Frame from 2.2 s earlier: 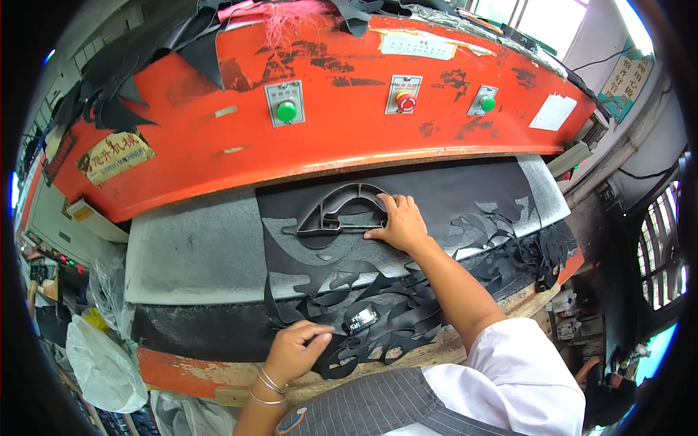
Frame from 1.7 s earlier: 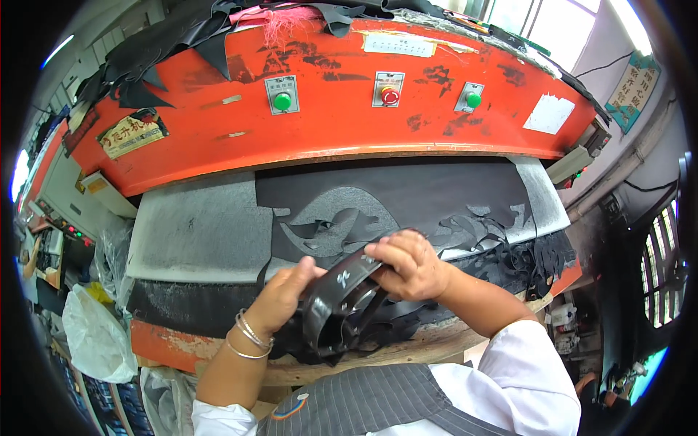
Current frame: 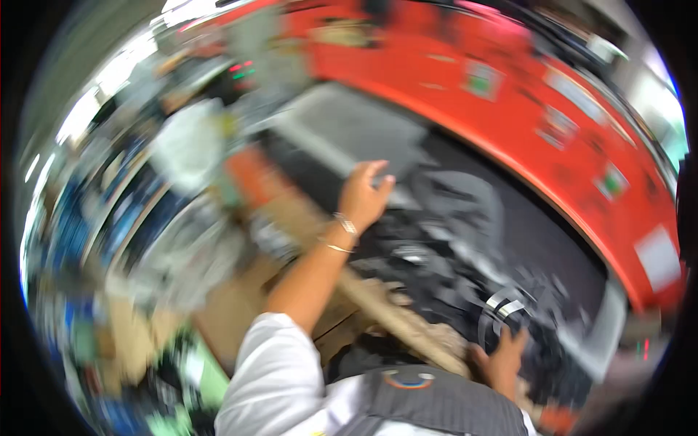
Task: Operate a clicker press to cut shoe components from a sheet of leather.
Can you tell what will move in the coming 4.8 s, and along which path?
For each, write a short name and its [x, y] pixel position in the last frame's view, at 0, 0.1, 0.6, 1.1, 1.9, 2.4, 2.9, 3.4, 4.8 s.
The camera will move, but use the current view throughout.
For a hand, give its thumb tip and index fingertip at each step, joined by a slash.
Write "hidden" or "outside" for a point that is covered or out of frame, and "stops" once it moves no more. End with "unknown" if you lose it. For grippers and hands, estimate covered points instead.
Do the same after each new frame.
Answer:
curved metal cutting die: [504, 318] [494, 301] [568, 263] [530, 222] [535, 226] [541, 231] hidden hidden [556, 249]
left hand: [384, 180]/[377, 167] [464, 167]/[463, 152] [505, 315]/[516, 311] [502, 227]/[503, 215] [502, 230]/[502, 216] [483, 124]/[480, 131] [453, 295]/[448, 293] [472, 343]/[467, 332] [509, 230]/[514, 216]
right hand: [486, 352]/[513, 332] [469, 339]/[490, 321] [543, 310]/[559, 287] [535, 264]/[534, 238] [528, 264]/[541, 257] [618, 237]/[640, 242] [487, 333]/[502, 315] [479, 366]/[484, 352] [564, 252]/[565, 251]

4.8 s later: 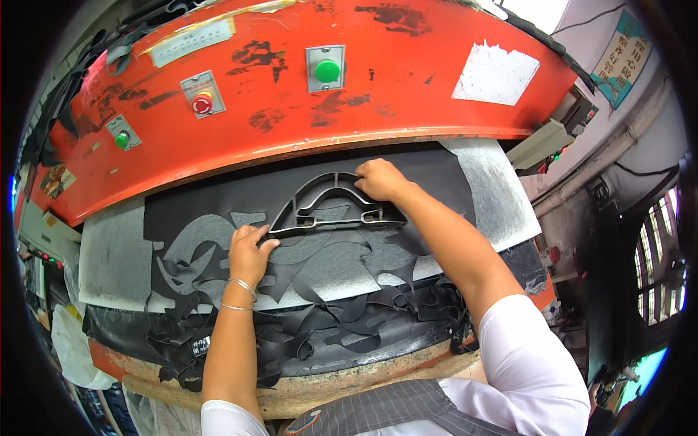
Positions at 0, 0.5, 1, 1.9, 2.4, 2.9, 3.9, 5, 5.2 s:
curved metal cutting die: [333, 207] [329, 201] [327, 204] hidden hidden [331, 205] [413, 166] [411, 188] [424, 187]
left hand: [276, 244]/[266, 227] [266, 238]/[261, 232] [269, 239]/[264, 234] [210, 310]/[211, 324] [330, 390]/[324, 391] [328, 391]/[320, 399] [279, 358]/[280, 368] [369, 226]/[363, 219] [383, 227]/[377, 219]
right hand: [357, 184]/[359, 180] [379, 231]/[380, 192] [379, 229]/[381, 192] [346, 319]/[359, 300] [358, 393]/[353, 382] [282, 225]/[278, 220] [439, 154]/[434, 153] [426, 207]/[441, 174] [429, 215]/[439, 194]

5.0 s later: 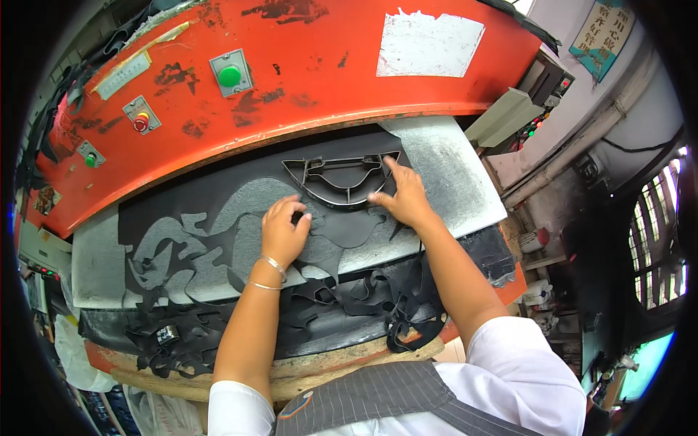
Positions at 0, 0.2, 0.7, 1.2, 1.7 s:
curved metal cutting die: [344, 179] [354, 177] [349, 178] [348, 195] hidden
left hand: [307, 219]/[301, 213] [325, 219]/[318, 211] [327, 218]/[318, 211] [146, 222]/[135, 216] [162, 290]/[154, 272]
right hand: [373, 196]/[390, 161] [379, 205]/[390, 182] [382, 210]/[393, 188] [298, 217]/[313, 174] [260, 283]/[268, 263]

